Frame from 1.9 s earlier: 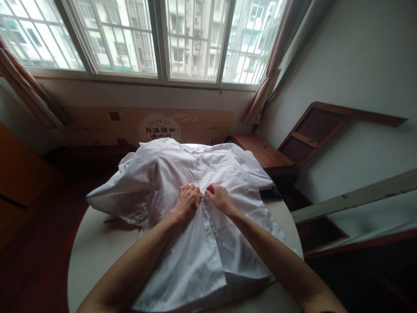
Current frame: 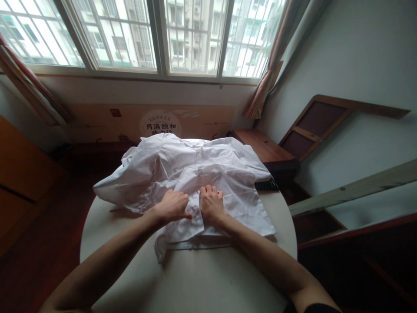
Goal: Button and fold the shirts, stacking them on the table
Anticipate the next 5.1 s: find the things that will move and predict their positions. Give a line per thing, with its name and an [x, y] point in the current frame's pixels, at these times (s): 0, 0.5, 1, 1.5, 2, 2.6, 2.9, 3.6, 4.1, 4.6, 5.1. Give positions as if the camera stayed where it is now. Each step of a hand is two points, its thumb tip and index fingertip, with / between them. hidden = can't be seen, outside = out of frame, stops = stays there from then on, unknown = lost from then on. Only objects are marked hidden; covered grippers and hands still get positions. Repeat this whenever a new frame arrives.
left hand: [193, 218]/[184, 207] [198, 201]/[197, 198] [198, 197]/[196, 198] [197, 197]/[197, 198] [200, 197]/[198, 200] [200, 197]/[198, 201] [203, 194]/[198, 202] [199, 197]/[203, 199] [201, 199]/[204, 198] [203, 196]/[198, 196] [200, 197]/[196, 196]
right hand: [201, 198]/[203, 195] [209, 192]/[210, 195] [205, 197]/[203, 194] [204, 197]/[205, 190] [203, 196]/[205, 191] [201, 198]/[203, 193] [202, 197]/[203, 193] [203, 196]/[208, 195] [206, 196]/[209, 193] [208, 197]/[207, 193] [203, 197]/[205, 196]

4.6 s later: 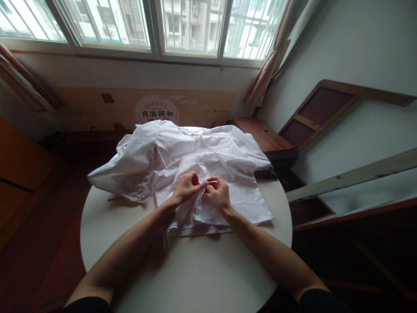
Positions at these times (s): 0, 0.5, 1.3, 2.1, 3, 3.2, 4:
white button-up shirt: [203, 175] [202, 175] [201, 174] [202, 174] [204, 176] [204, 176] [208, 195]
left hand: [202, 185]/[197, 185] [200, 186]/[196, 185] [200, 182]/[194, 182] [202, 184]/[194, 182] [196, 179]/[195, 176] [196, 232]/[194, 216] [174, 275]/[163, 277]
right hand: [207, 186]/[207, 182] [203, 186]/[204, 184] [203, 186]/[204, 186] [205, 185]/[203, 187] [212, 184]/[213, 179] [214, 225]/[209, 208] [244, 267]/[240, 273]

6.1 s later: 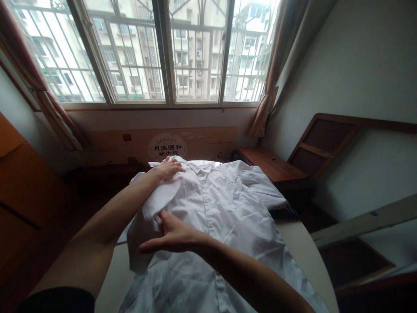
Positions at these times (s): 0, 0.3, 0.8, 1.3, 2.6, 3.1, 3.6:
left hand: [175, 173]/[185, 175] [180, 179]/[180, 182] [165, 166]/[167, 169] [157, 160]/[161, 162] [167, 155]/[167, 157] [176, 162]/[176, 162] [185, 172]/[180, 161]
right hand: [141, 254]/[144, 216] [153, 245]/[144, 225] [119, 270]/[139, 235] [130, 266]/[127, 237] [234, 281]/[237, 278] unknown

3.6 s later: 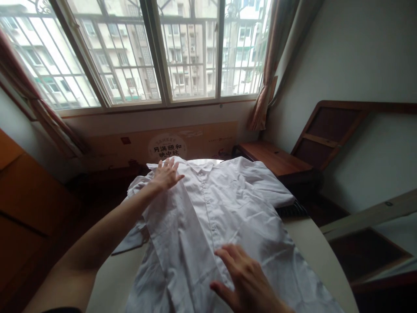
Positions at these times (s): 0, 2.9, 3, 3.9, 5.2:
white button-up shirt: [211, 229] [218, 237] [217, 234] stops
left hand: [183, 174]/[177, 163] [201, 190]/[199, 182] unknown
right hand: [212, 288]/[212, 259] [261, 186]/[259, 186] [268, 183]/[263, 181] [254, 175]/[255, 175] [222, 176]/[223, 169]

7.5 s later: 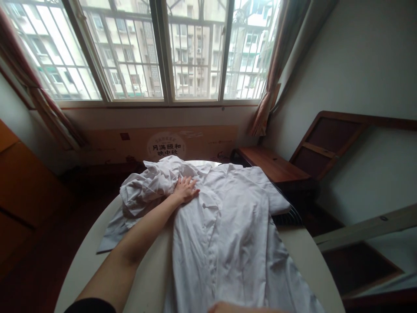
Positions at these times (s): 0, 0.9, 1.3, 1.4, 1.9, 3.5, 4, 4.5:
white button-up shirt: [225, 237] [218, 226] [217, 226] [218, 226] [221, 234] [227, 242] [226, 242] [210, 245]
left hand: [199, 191]/[196, 181] [198, 191]/[192, 179] [198, 183]/[191, 174] [196, 182]/[192, 174] [198, 223]/[196, 206] [233, 229]/[234, 217] [220, 190]/[230, 191] [205, 193]/[204, 189]
right hand: [194, 309]/[185, 299] [196, 161]/[195, 163] [194, 174]/[191, 172] [193, 175]/[191, 173] [188, 193]/[190, 184] [257, 193]/[264, 191] [229, 186]/[229, 187] [226, 259]/[225, 227]

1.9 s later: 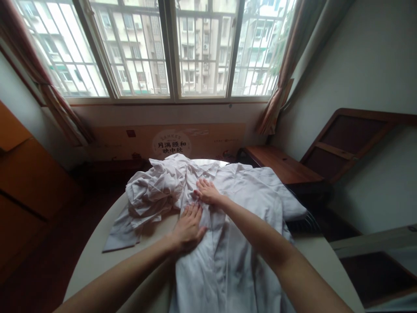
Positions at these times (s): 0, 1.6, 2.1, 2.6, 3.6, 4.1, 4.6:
white button-up shirt: [229, 237] [235, 244] [235, 246] [218, 249] [210, 249] [210, 230] [209, 227]
left hand: [205, 224]/[203, 206] [244, 234]/[245, 220] [231, 191]/[240, 192] [213, 193]/[211, 189] [224, 222]/[222, 207] [209, 183]/[214, 182] [213, 169]/[215, 159]
right hand: [195, 192]/[196, 183] [268, 195]/[276, 193] [239, 186]/[239, 187] [237, 267]/[236, 231] outside [221, 175]/[224, 165] [214, 180]/[214, 173]

